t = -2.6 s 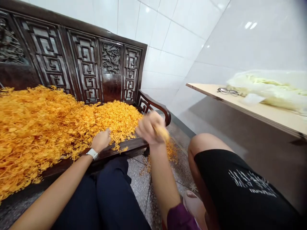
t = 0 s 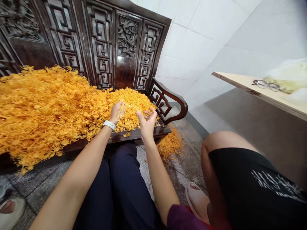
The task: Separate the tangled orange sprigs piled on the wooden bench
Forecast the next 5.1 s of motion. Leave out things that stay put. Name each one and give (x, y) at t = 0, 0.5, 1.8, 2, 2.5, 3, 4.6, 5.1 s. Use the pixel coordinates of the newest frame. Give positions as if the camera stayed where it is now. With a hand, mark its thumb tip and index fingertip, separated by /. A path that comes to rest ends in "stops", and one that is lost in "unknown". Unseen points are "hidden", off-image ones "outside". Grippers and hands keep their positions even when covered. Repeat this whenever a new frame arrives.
orange branching sprig: (122, 107) (120, 106) (111, 105) (112, 105) (125, 106) (123, 106) (108, 103) (113, 103)
left hand: (125, 104)/(123, 108) (122, 107)/(120, 107) (121, 104)/(117, 105) (120, 103)/(119, 104) (129, 104)/(129, 102) (128, 107)/(128, 105) (112, 98)/(115, 98) (114, 102)/(115, 101)
right hand: (139, 111)/(149, 108) (131, 132)/(129, 134) (145, 101)/(133, 106) (139, 116)/(136, 121) (149, 108)/(152, 107) (145, 110)/(143, 113) (129, 146)/(126, 143) (128, 144)/(125, 140)

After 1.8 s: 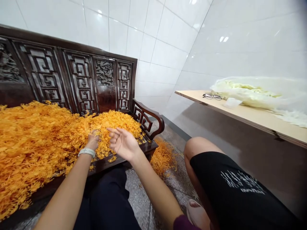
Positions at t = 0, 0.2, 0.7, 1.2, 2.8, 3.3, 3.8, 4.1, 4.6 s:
orange branching sprig: (93, 131) (94, 130) (106, 130) (105, 131) (90, 129) (96, 128) (91, 132) (99, 131) (107, 133)
left hand: (103, 128)/(99, 131) (102, 128)/(101, 129) (110, 128)/(110, 126) (109, 131)/(110, 128) (94, 124)/(97, 123) (97, 127)/(98, 126) (98, 130)/(98, 129) (105, 131)/(106, 131) (111, 132)/(112, 131)
right hand: (117, 127)/(108, 133) (114, 141)/(112, 146) (128, 129)/(132, 128) (124, 132)/(124, 135) (107, 173)/(103, 171) (106, 172)/(103, 168) (116, 144)/(117, 140) (114, 145)/(112, 142) (125, 139)/(127, 136)

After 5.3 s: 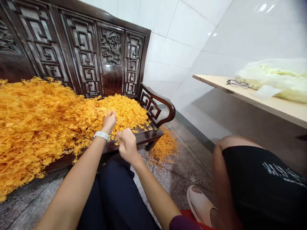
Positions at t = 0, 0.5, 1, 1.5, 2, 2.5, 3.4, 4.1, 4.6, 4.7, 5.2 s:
orange branching sprig: (110, 114) (104, 116) (115, 119) (122, 125) (122, 123) (123, 126) (113, 121) (106, 131) (103, 130) (100, 127) (105, 129)
small orange floret: hidden hidden hidden hidden hidden hidden hidden hidden (113, 124) (111, 127) (127, 96)
left hand: (116, 113)/(115, 114) (108, 116)/(108, 116) (117, 120)/(116, 121) (128, 124)/(122, 130) (127, 112)/(121, 125) (125, 110)/(120, 122) (117, 109)/(114, 118) (113, 115)/(107, 126) (104, 108)/(103, 122) (99, 106)/(100, 118) (108, 115)/(108, 119)
right hand: (118, 137)/(114, 140) (126, 109)/(120, 116) (128, 117)/(128, 116) (126, 117)/(127, 119) (125, 119)/(125, 124) (128, 123)/(131, 128) (122, 105)/(121, 103) (110, 122)/(112, 127) (112, 122)/(113, 127) (112, 126)/(112, 129) (122, 107)/(120, 111)

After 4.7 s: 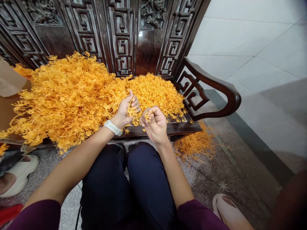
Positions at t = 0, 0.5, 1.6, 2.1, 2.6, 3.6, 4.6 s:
orange branching sprig: (133, 112) (138, 115) (148, 126) (135, 129) (138, 129) (143, 118) (138, 116)
small orange floret: (149, 116) (175, 74) hidden hidden hidden hidden hidden
left hand: (134, 87)/(134, 102) (143, 99)/(142, 104) (159, 119)/(154, 125) (149, 114)/(144, 119) (148, 119)/(145, 122) (154, 119)/(153, 98) (144, 102)/(143, 105)
right hand: (151, 115)/(150, 119) (162, 90)/(160, 95) (170, 104)/(168, 109) (189, 106)/(184, 109) (145, 125)/(146, 125) (151, 111)/(146, 112) (149, 116)/(147, 113)

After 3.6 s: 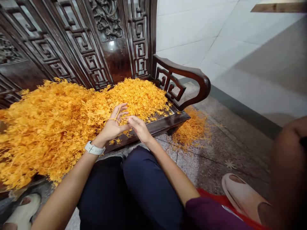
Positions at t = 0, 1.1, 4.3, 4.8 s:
orange branching sprig: (123, 127) (119, 126) (123, 135) (120, 130)
left hand: (133, 125)/(127, 105) (120, 111)/(123, 113) unknown
right hand: (128, 118)/(125, 120) (128, 123)/(128, 121) (137, 121)/(138, 123) (135, 126)/(137, 123)

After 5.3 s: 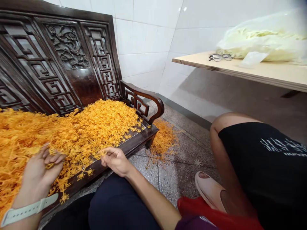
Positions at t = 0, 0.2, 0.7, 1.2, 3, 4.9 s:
orange branching sprig: (50, 157) (55, 157) (58, 152) (67, 152) hidden (85, 169)
small orange floret: (102, 153) (117, 209) hidden hidden hidden hidden
left hand: (55, 148)/(51, 151) (61, 149)/(57, 147) (67, 146)/(59, 153) (72, 140)/(68, 150) unknown
right hand: (105, 160)/(102, 157) (121, 205)/(111, 203) (103, 136)/(100, 140) (121, 147)/(120, 148) (99, 197)/(91, 205) (124, 131)/(128, 130)

